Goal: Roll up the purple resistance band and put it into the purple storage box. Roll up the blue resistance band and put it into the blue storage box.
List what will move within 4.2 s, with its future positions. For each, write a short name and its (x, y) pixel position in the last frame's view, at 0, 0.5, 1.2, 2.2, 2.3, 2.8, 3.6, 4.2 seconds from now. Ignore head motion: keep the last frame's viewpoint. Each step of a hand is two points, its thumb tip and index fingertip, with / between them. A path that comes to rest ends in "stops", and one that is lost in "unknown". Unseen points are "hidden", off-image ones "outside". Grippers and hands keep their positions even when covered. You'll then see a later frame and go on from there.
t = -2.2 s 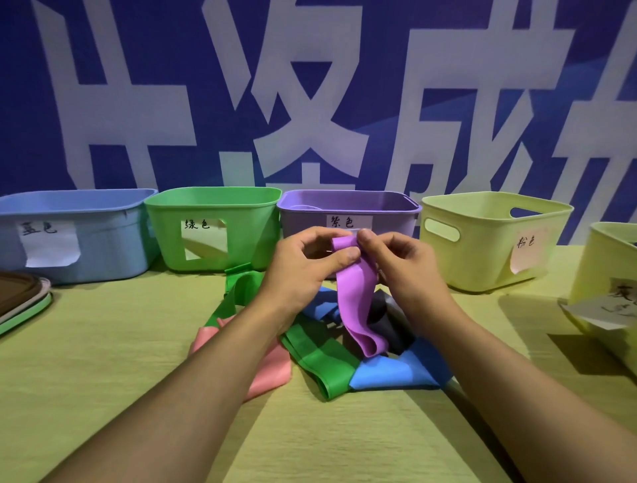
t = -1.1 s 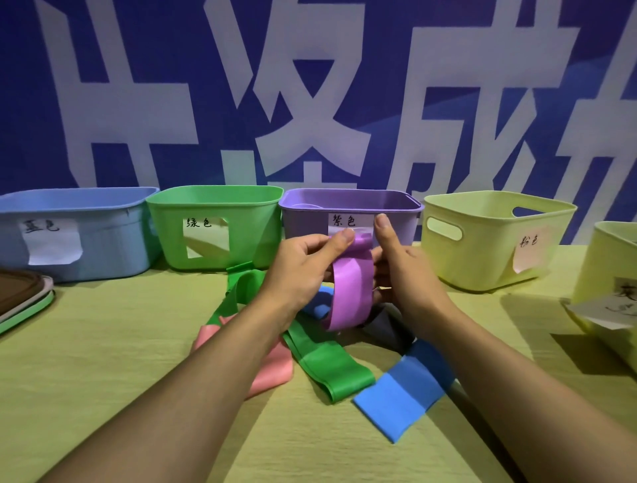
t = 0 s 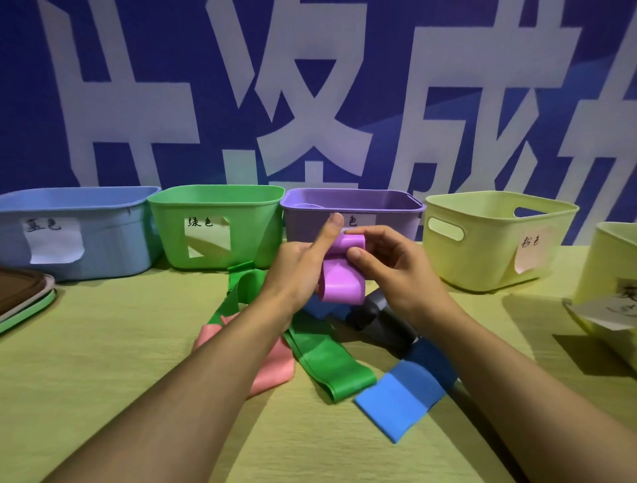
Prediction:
purple resistance band: (343, 269) (355, 268) (356, 263) (354, 252) (350, 251) (340, 232) (329, 212) (347, 212)
left hand: (340, 215)/(345, 263) (359, 231)/(362, 254) (357, 255)/(356, 250) (352, 236)/(352, 264) (356, 239)/(355, 264) (349, 232)/(350, 246) (328, 208)/(330, 209) (343, 216)/(334, 218)
right hand: (352, 254)/(348, 236) (379, 222)/(364, 264) (364, 234)/(355, 259) (368, 230)/(349, 253) (363, 235)/(350, 253) (361, 236)/(348, 235) (359, 237)/(364, 229) (361, 249)/(369, 239)

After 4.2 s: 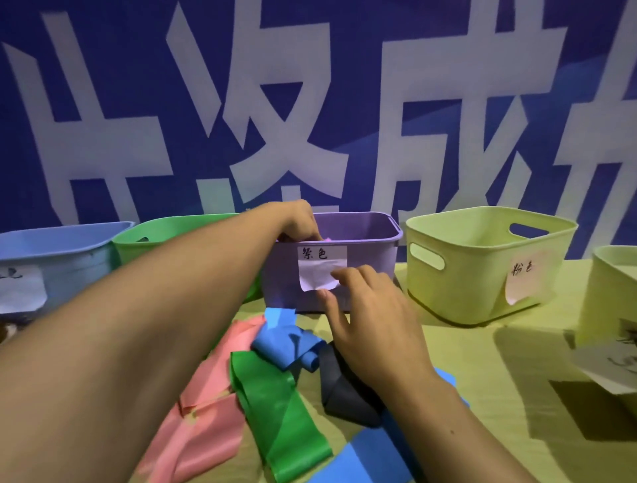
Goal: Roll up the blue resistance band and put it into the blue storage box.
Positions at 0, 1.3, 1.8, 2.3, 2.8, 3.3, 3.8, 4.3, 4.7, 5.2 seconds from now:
blue resistance band: (287, 343) (291, 336) (291, 309) (314, 303) (323, 334) (283, 327) (249, 297) (244, 274) (224, 349) (246, 369)
left hand: (319, 244)/(311, 246) (308, 336)/(307, 321) (306, 284)/(315, 285) (311, 311)/(318, 251) (314, 306)/(339, 271) (274, 259)/(280, 262) (220, 212)/(235, 221) (164, 195)/(179, 197) (161, 200)/(181, 204) (227, 221)/(241, 220)
right hand: (324, 290)/(336, 277) (318, 317)/(317, 311) (310, 290)/(314, 289) (344, 264)/(332, 264) (357, 256)/(341, 258) (284, 324)/(291, 290) (272, 346)/(284, 318) (304, 305)/(315, 314) (258, 415)/(246, 376) (260, 452)/(285, 424)

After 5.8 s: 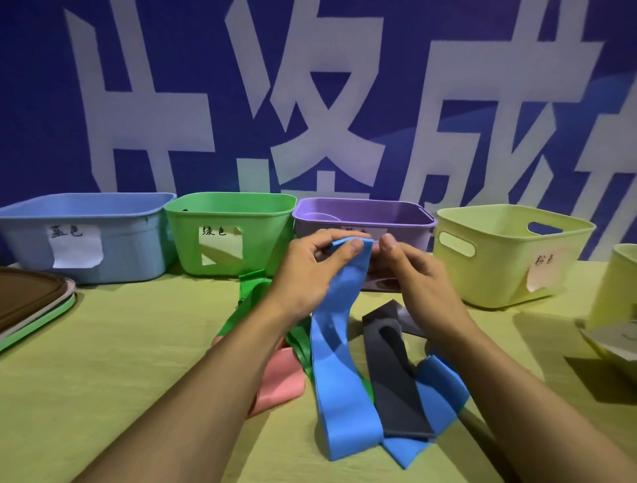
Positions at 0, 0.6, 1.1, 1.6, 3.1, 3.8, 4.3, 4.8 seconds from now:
blue resistance band: (332, 344) (334, 344) (335, 347) (339, 345) (351, 350) stops
left hand: (356, 243)/(366, 236) (357, 246)/(367, 239) (360, 234)/(359, 250) (359, 246)/(361, 238) (363, 263)/(366, 248) (362, 265)/(362, 254) (357, 244)/(358, 259) (363, 261)/(362, 252)
right hand: (386, 239)/(360, 251) (377, 250)/(365, 251) (373, 254)/(367, 249) (377, 249)/(369, 244) (380, 247)/(364, 260) (383, 249)/(373, 248) (374, 258)/(362, 247) (384, 241)/(361, 262)

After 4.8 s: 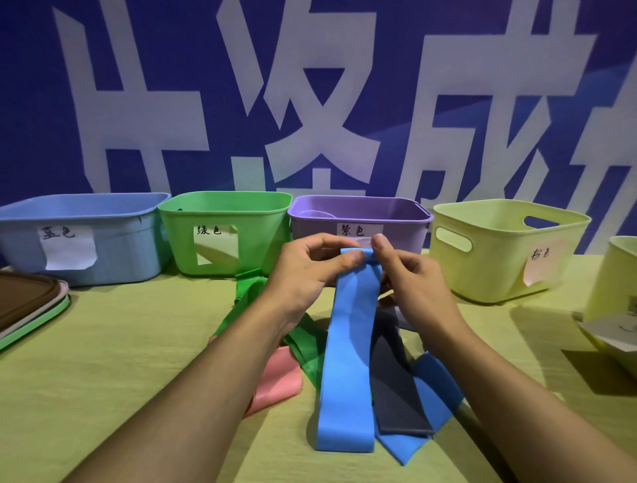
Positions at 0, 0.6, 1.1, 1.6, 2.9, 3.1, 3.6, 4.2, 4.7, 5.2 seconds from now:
blue resistance band: (349, 347) (349, 347) (350, 338) (360, 327) (365, 318) (363, 311) (370, 310) (355, 295) (356, 291) (363, 296)
left hand: (359, 257)/(358, 248) (358, 232)/(348, 275) (350, 236)/(359, 257) (350, 252)/(349, 255) (351, 245)/(358, 266) (349, 243)/(350, 262) (361, 270)/(356, 259) (349, 227)/(363, 258) (349, 236)/(359, 265) (357, 250)/(359, 272)
right hand: (379, 237)/(357, 259) (365, 256)/(358, 261) (364, 248)/(353, 274) (358, 260)/(355, 271) (368, 254)/(356, 255) (377, 241)/(354, 273) (371, 245)/(358, 268) (365, 260)/(354, 251) (362, 265)/(352, 247) (373, 242)/(361, 281)

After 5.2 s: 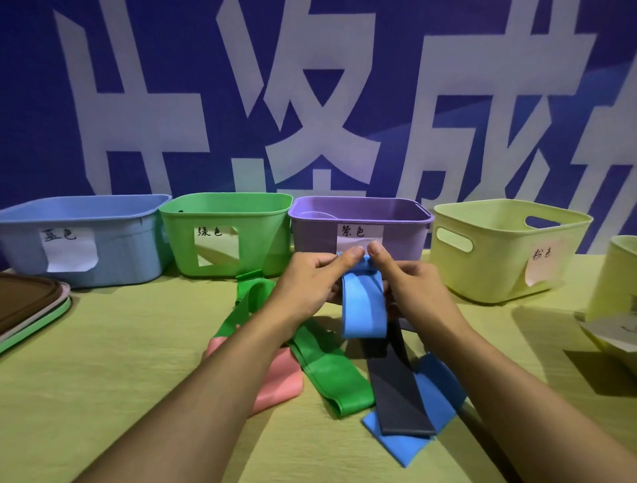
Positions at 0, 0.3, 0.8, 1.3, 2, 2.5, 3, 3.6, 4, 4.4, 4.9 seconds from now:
blue resistance band: (363, 297) (370, 295) (363, 278) (356, 279) (366, 285) (363, 284) (363, 272) (352, 270) (358, 244) (347, 244) (278, 215)
left hand: (357, 250)/(359, 273) (363, 266)/(367, 267) (354, 236)/(368, 260) (354, 249)/(358, 267) (366, 279)/(370, 260) (363, 286)/(367, 262) (360, 252)/(361, 273) (354, 271)/(354, 262) (362, 257)/(365, 252) (347, 248)/(352, 248) (278, 213)/(272, 211)
right hand: (373, 243)/(362, 281) (370, 248)/(364, 274) (370, 253)/(362, 251) (362, 265)/(362, 248) (372, 249)/(360, 275) (366, 258)/(362, 283) (361, 267)/(362, 265) (362, 272)/(358, 269) (371, 255)/(360, 249) (363, 251)/(359, 249) (301, 235)/(308, 223)

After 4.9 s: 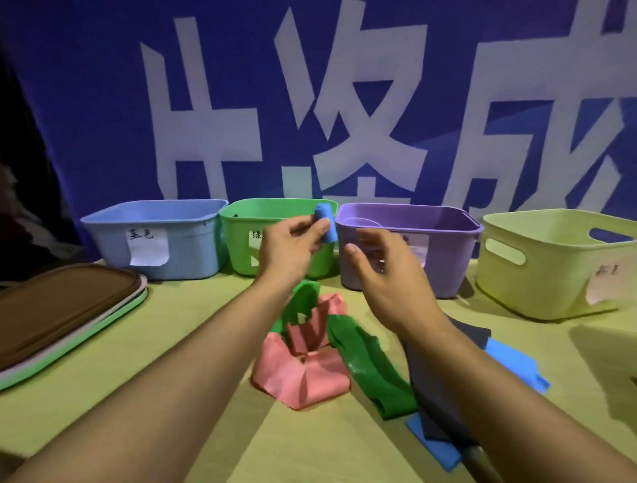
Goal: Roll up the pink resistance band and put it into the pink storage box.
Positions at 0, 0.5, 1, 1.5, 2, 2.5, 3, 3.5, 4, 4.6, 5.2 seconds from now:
blue resistance band: (325, 222) (194, 192) hidden hidden hidden hidden hidden hidden hidden hidden hidden
pink resistance band: (299, 373) (299, 373) (299, 373) (299, 373) (297, 372) (319, 323) (330, 300) (334, 243) (355, 184) (377, 298) (378, 251)
left hand: (326, 221)/(320, 218) (199, 188)/(189, 191) (207, 194)/(199, 198) (303, 244)/(303, 246) (323, 264)/(319, 281) (346, 276)/(351, 278) (338, 251)/(343, 243) (346, 160)/(350, 152) (339, 63)/(343, 64) (360, 209)/(354, 199) (388, 195)/(396, 195)
right hand: (349, 243)/(355, 231) (253, 273)/(262, 258) (264, 274)/(275, 263) (298, 270)/(299, 272) (308, 351)/(313, 348) (346, 269)/(342, 267) (350, 263)/(345, 245) (337, 284)/(336, 274) (345, 278)/(340, 286) (410, 231)/(385, 239) (405, 219)/(382, 237)

